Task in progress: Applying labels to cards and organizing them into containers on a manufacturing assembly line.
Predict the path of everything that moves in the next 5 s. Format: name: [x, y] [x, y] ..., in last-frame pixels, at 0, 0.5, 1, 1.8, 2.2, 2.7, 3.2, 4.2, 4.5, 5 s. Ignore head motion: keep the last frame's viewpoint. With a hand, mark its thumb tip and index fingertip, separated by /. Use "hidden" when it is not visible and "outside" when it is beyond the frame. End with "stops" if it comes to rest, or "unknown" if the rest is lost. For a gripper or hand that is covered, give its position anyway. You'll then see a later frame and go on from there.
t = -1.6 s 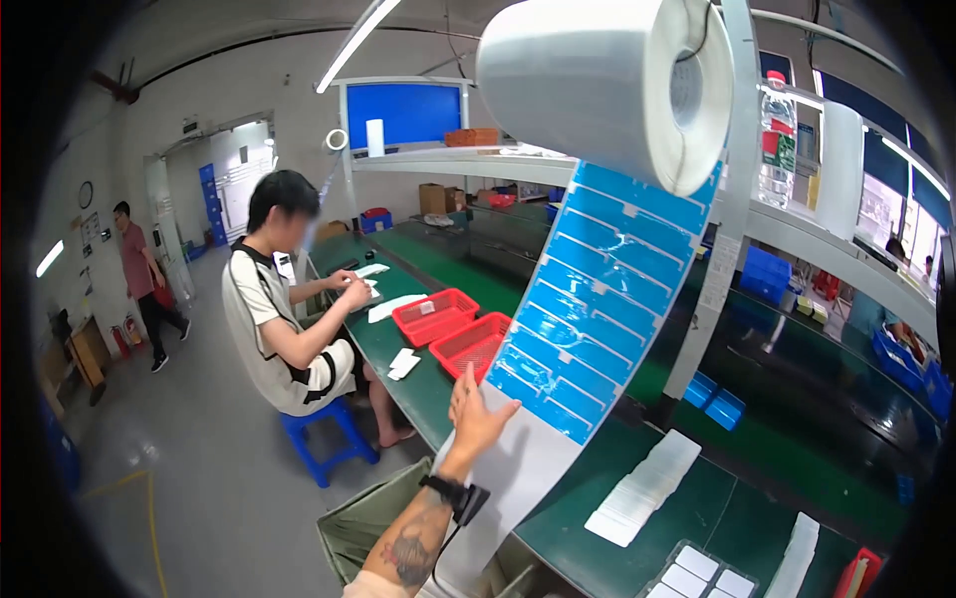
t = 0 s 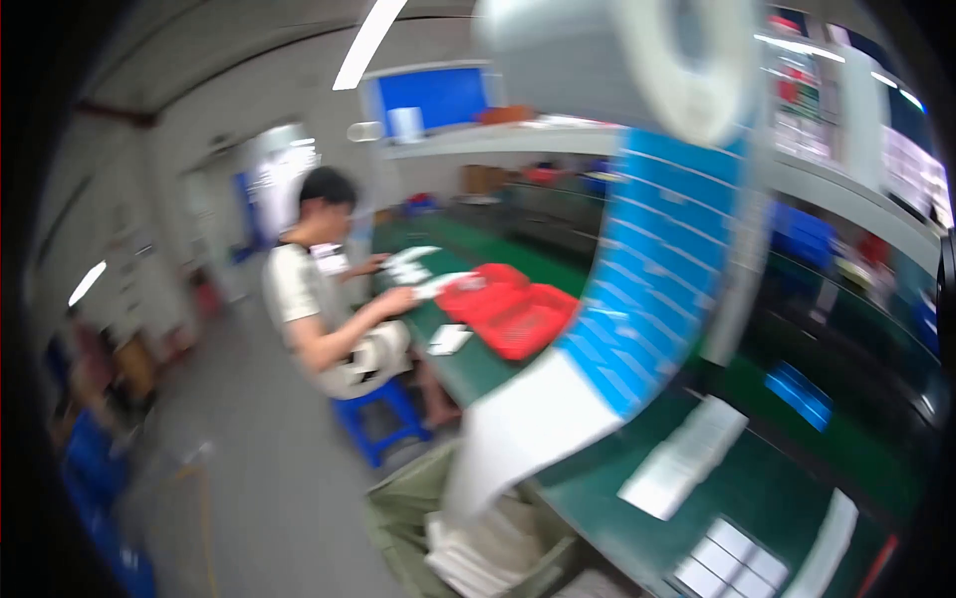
left hand: outside outside/[517, 592] outside [694, 525]/[701, 518] [703, 531]/[706, 528] [706, 534]/[704, 533] [673, 574]/[674, 570] [660, 573]/[665, 570] [658, 572]/[663, 571] [706, 584]/[721, 569]

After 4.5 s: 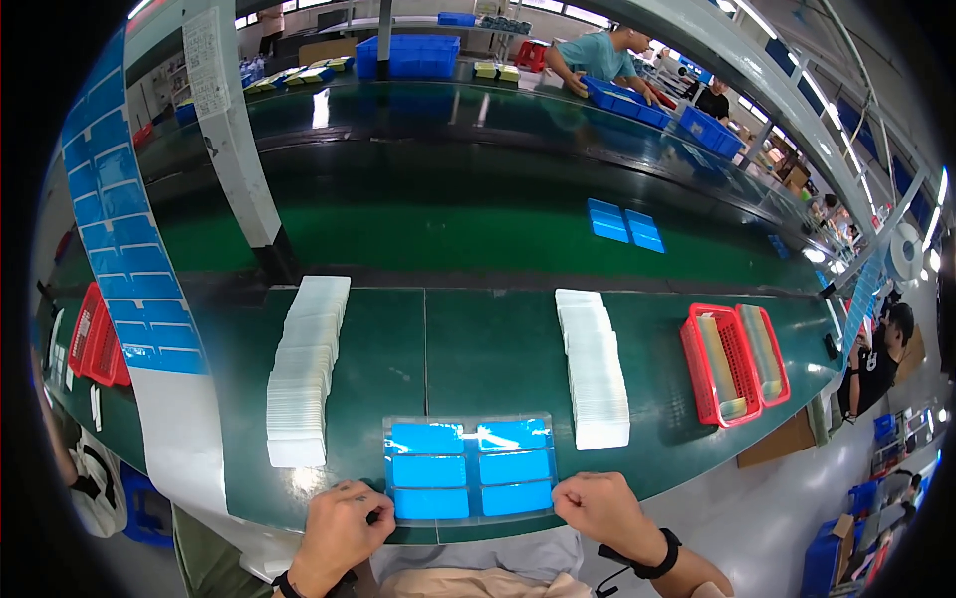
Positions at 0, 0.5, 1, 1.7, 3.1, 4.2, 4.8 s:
blue label sheet: [471, 469] [475, 471] [470, 470] [506, 448] [649, 219] stops
small bunch of white cards: hidden hidden hidden hidden [311, 455] [301, 464] [308, 479]
small bunch of white cards: hidden hidden hidden hidden [604, 440] [603, 442] [609, 465]
left hand: [385, 511]/[387, 509] [450, 492]/[454, 464] [455, 495]/[456, 465] [409, 518]/[371, 456] [305, 455]/[299, 424] [295, 470]/[294, 445] [302, 487]/[291, 479]
right hand: [562, 501]/[562, 502] [503, 495]/[492, 464] [484, 489]/[476, 460] [526, 457]/[535, 467] [622, 437]/[631, 419] [602, 452]/[604, 426] [606, 470]/[616, 463]

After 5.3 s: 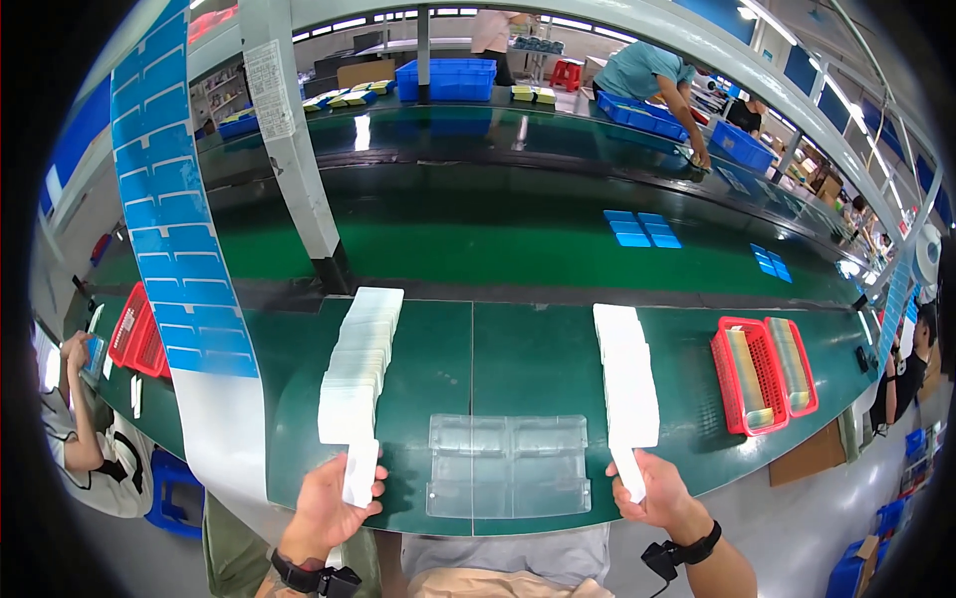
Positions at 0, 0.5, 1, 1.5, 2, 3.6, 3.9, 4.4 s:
small bunch of white cards: [360, 472] [488, 493] [483, 512] [445, 468] [482, 462] [469, 465] stops
small bunch of white cards: [629, 472] [541, 496] [544, 516] [585, 469] [535, 462] [545, 463] stops
left hand: [351, 460]/[368, 453] [478, 494]/[484, 487] [460, 528]/[474, 521] [434, 458]/[451, 472] [470, 452]/[479, 447] [498, 529]/[482, 478] [492, 526]/[479, 476] [494, 544]/[487, 500]
right hand: [633, 456]/[612, 471] [552, 497]/[542, 485] [569, 535]/[563, 531] [594, 458]/[585, 474] [547, 452]/[549, 448] [535, 529]/[551, 482] [541, 525]/[557, 477] [528, 530]/[542, 475]

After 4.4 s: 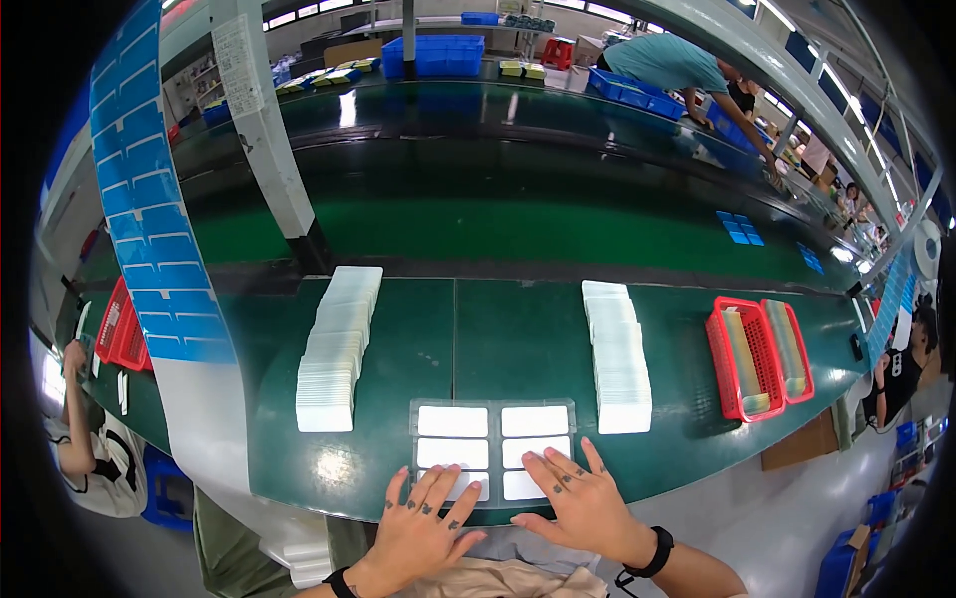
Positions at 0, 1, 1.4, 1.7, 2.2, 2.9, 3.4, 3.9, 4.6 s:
blue label sheet: [184, 326] [184, 326] [184, 326] [184, 326] [223, 507] [262, 573] outside outside [480, 454]
roll of blue labels with hanging backing strip: [143, 206] [143, 206] [143, 206] [143, 206] [127, 283] [179, 283] [154, 200] stops
left hand: [480, 535]/[472, 489] [473, 507]/[458, 448] [467, 464]/[457, 407] [197, 342]/[153, 332] [252, 564]/[249, 563] outside/[248, 589] [266, 576]/[273, 552] [423, 545]/[464, 538] [370, 433]/[374, 420]
right hand: [515, 521]/[529, 462] [522, 506]/[536, 455] [552, 452]/[552, 415] [587, 506]/[580, 487] outside outside [725, 551]/[698, 540] outside/[585, 550] [562, 453]/[554, 440]

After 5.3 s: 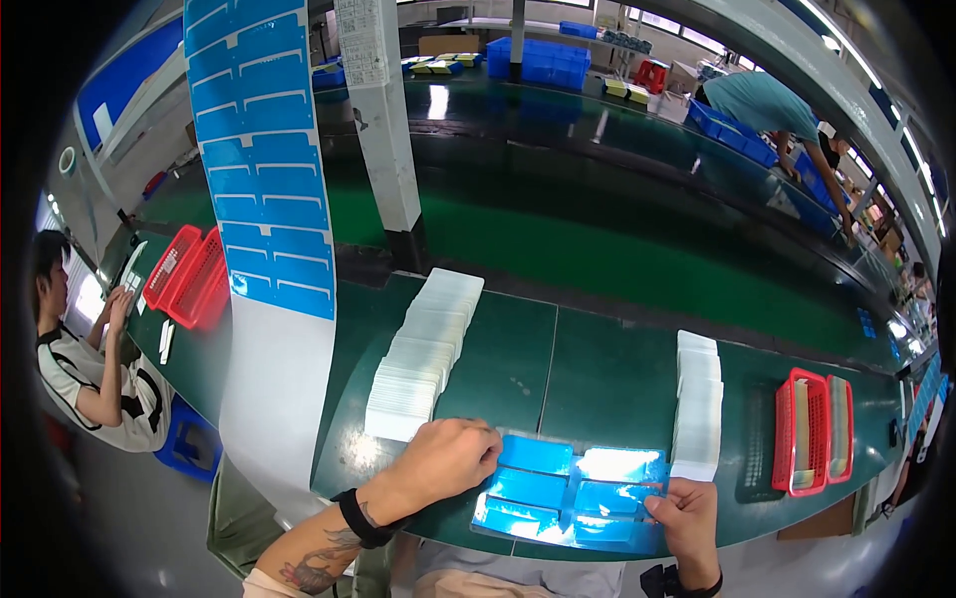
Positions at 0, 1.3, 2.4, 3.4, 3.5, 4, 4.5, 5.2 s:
blue label sheet: [572, 495] [550, 484] [546, 481] [555, 470] [558, 468] [649, 275] [679, 229] [679, 229]
small bunch of white cards: hidden hidden hidden hidden hidden hidden [406, 428] [399, 446]
left hand: [491, 455]/[494, 450] [467, 513]/[470, 511] [508, 511]/[521, 485] [499, 536]/[474, 461] [499, 535]/[467, 457] [461, 504]/[450, 453] [398, 437]/[407, 410] [390, 465]/[397, 433]
right hand: [647, 499]/[642, 486] [646, 473]/[648, 472] [614, 521]/[607, 492] [639, 495]/[643, 510] [640, 501]/[644, 517] [750, 221]/[758, 255] [742, 441]/[747, 445] [688, 489]/[699, 467]

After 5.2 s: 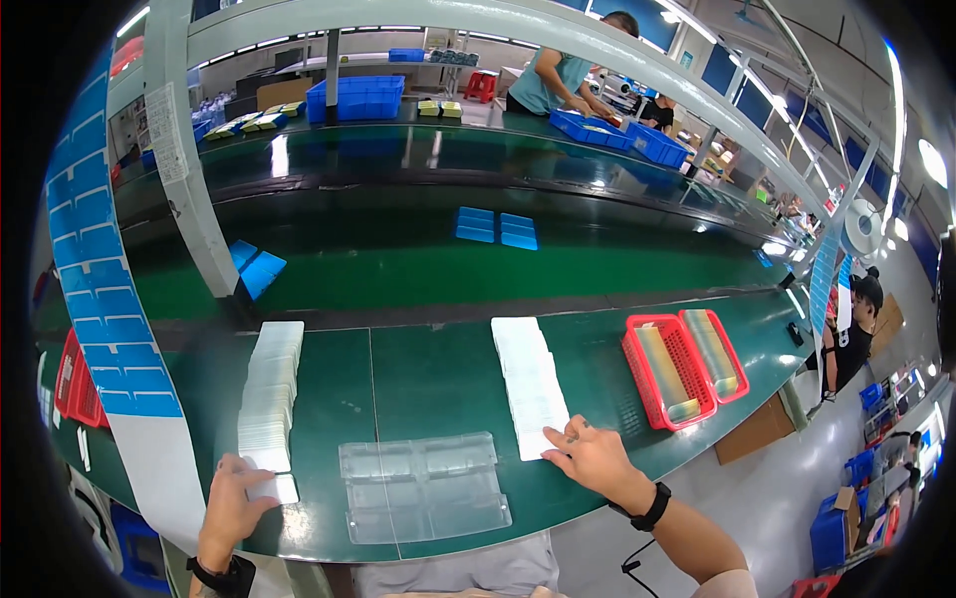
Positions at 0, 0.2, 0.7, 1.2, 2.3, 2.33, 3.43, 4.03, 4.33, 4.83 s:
small bunch of white cards: [275, 489] [276, 491] [262, 497] [311, 499] [397, 483] [399, 481] [386, 490] stops
small bunch of white cards: [539, 450] [539, 456] [547, 468] [510, 480] [440, 480] [441, 478] [447, 484] stops
left hand: [274, 508]/[268, 477] [273, 510]/[266, 479] [267, 512]/[256, 498] [306, 489]/[323, 488] [384, 476]/[390, 470] [385, 476]/[393, 469] [394, 498]/[382, 467] [409, 538]/[391, 491] [411, 535]/[389, 486] [426, 569]/[402, 528]
right hand: [547, 455]/[549, 433] [546, 460]/[546, 438] [553, 470]/[560, 462] [506, 479]/[501, 476] [451, 474]/[453, 472] [452, 474]/[454, 472] [446, 508]/[454, 463] [446, 543]/[456, 492] [462, 545]/[467, 496] [465, 574]/[465, 526]

